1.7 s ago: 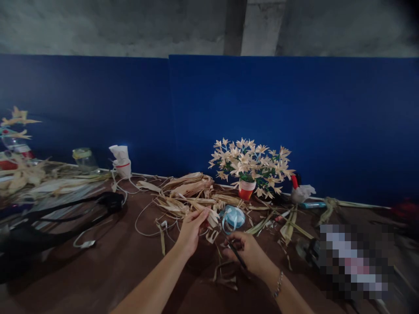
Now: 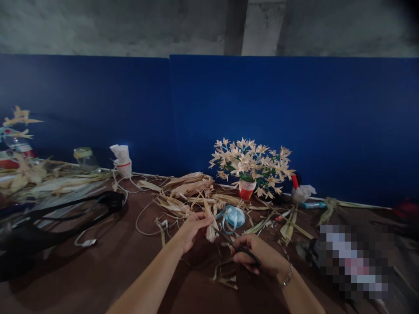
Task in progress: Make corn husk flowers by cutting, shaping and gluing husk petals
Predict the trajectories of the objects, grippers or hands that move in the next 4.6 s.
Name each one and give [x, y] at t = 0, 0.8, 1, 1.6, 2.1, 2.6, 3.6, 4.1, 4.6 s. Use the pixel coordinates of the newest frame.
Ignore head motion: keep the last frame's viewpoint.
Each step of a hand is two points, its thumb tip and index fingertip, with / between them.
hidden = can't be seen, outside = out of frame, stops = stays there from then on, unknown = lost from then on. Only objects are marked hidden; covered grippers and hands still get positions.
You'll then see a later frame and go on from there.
black scissors: [232, 245] [237, 245] [241, 232] [247, 229] [251, 224] [250, 222] [242, 231] [246, 231] [230, 241]
long corn husk piece: [210, 219] [207, 212] [210, 214] [229, 219] [241, 227] [240, 221] hidden hidden [271, 265]
small corn husk petal: hidden [212, 234] [212, 234] [212, 234] [212, 235] [213, 231] [229, 231] [226, 226] [220, 227]
left hand: [214, 219]/[215, 220] [211, 214]/[210, 215] [214, 216]/[212, 216] [212, 223]/[215, 218] [207, 234]/[212, 234] [209, 230]/[213, 230] [231, 236]/[227, 233] [222, 226]/[220, 226] [220, 226]/[219, 225]
right hand: [233, 259]/[234, 256] [234, 258]/[235, 251] [233, 240]/[235, 233] [235, 229]/[241, 222] [246, 225]/[248, 218] [249, 226]/[250, 214] [230, 233]/[237, 224] [239, 229]/[243, 222] [222, 247]/[223, 241]

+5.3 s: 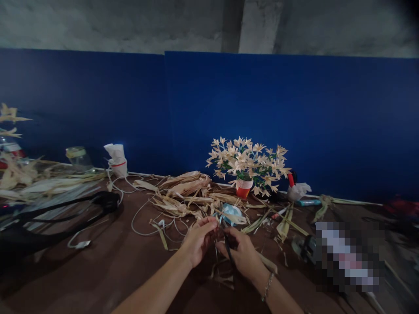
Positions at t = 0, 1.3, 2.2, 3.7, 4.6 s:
black scissors: [227, 241] [226, 238] [226, 238] [253, 229] [263, 240]
left hand: [218, 224]/[216, 225] [215, 222]/[214, 222] [215, 222]/[213, 221] [218, 222]/[217, 221] [222, 236]/[227, 234]
right hand: [220, 245]/[220, 239] [222, 244]/[221, 235] [221, 242]/[220, 235] [250, 232]/[255, 228] [231, 234]/[228, 236]

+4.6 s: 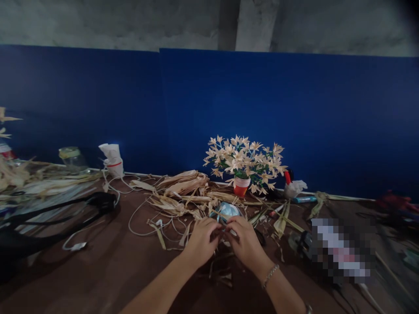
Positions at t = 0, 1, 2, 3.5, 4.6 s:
small corn husk petal: [221, 224] [222, 221] [224, 221] [227, 234] [217, 224]
left hand: [219, 234]/[225, 232] [221, 231]/[221, 234] [216, 226]/[216, 230] [220, 234]/[223, 235] [210, 223]/[216, 223]
right hand: [229, 233]/[226, 234] [228, 229]/[226, 232] [233, 226]/[231, 231] [239, 234]/[240, 238] [236, 242]/[232, 242]

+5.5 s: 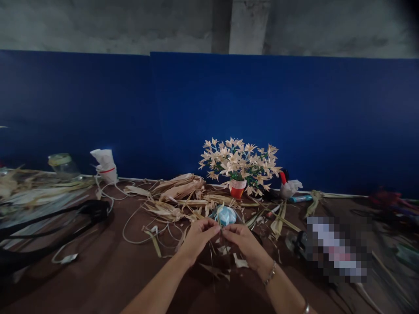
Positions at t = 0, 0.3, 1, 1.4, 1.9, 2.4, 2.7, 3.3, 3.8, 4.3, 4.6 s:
small corn husk petal: [221, 229] [222, 229] [221, 228] [189, 210] [219, 230] [222, 232] [222, 233] [219, 233] [218, 231] [227, 236] [226, 236]
left hand: [220, 227]/[219, 230] [221, 232]/[222, 235] [219, 234]/[221, 238] [189, 209]/[191, 214] [216, 237]/[214, 240] [227, 236]/[226, 246] [225, 236]/[226, 245] [221, 229]/[221, 238] [215, 238]/[217, 241] [222, 248]/[230, 248] [223, 245]/[230, 248]
right hand: [222, 229]/[221, 237] [224, 228]/[224, 233] [224, 229]/[223, 235] [254, 209]/[252, 217] [228, 226]/[223, 221] [223, 228]/[229, 236] [226, 226]/[229, 233] [223, 238]/[221, 241] [220, 234]/[222, 242] [227, 240]/[226, 248] [227, 238]/[226, 247]

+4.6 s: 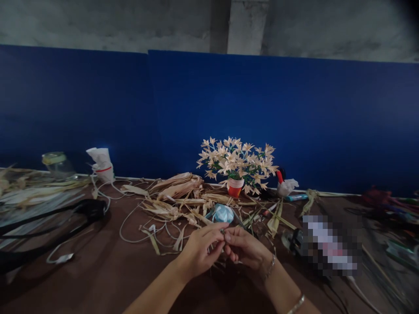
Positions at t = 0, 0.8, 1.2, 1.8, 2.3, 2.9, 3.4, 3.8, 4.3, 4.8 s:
small corn husk petal: [224, 234] [220, 229] [220, 230] [219, 228] [220, 224] [220, 226] [220, 225] [217, 224] [218, 227] [215, 223]
left hand: [221, 243]/[227, 245] [215, 233]/[220, 232] [217, 231]/[220, 231] [215, 234]/[216, 237] [215, 224]/[217, 220] [215, 230]/[217, 234] [215, 225]/[218, 229] [211, 218]/[214, 221] [220, 227]/[219, 237] [209, 217]/[214, 218]
right hand: [224, 235]/[224, 245] [224, 233]/[221, 233] [222, 233]/[222, 236] [222, 233]/[219, 232] [230, 228]/[223, 229] [229, 228]/[223, 229] [227, 225]/[225, 229] [221, 228]/[222, 230] [224, 230]/[220, 231] [229, 226]/[228, 231]

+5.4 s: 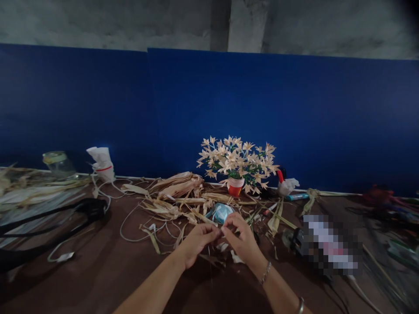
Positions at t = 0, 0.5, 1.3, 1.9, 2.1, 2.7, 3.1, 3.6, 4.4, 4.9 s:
small corn husk petal: [221, 228] [222, 227] [220, 227] [222, 226] [221, 227] [225, 224] [223, 227] [221, 226] [213, 222] [212, 223]
black hot glue gun: [298, 240] [298, 240] [298, 240] [298, 240] [298, 240] [298, 240] [302, 245] [284, 235] [234, 232] [233, 236]
left hand: [222, 231]/[222, 238] [224, 233]/[226, 237] [224, 234]/[225, 236] [224, 231]/[224, 235] [224, 230]/[225, 234] [224, 232]/[224, 235] [224, 231]/[224, 234] [221, 227]/[221, 231] [212, 223]/[215, 227] [212, 225]/[216, 227]
right hand: [225, 227]/[225, 231] [225, 225]/[226, 233] [224, 226]/[230, 234] [226, 222]/[233, 233] [224, 225]/[225, 225] [248, 224]/[246, 219] [308, 258]/[310, 249] [292, 247]/[292, 236] [232, 241]/[233, 239] [232, 242]/[230, 241]

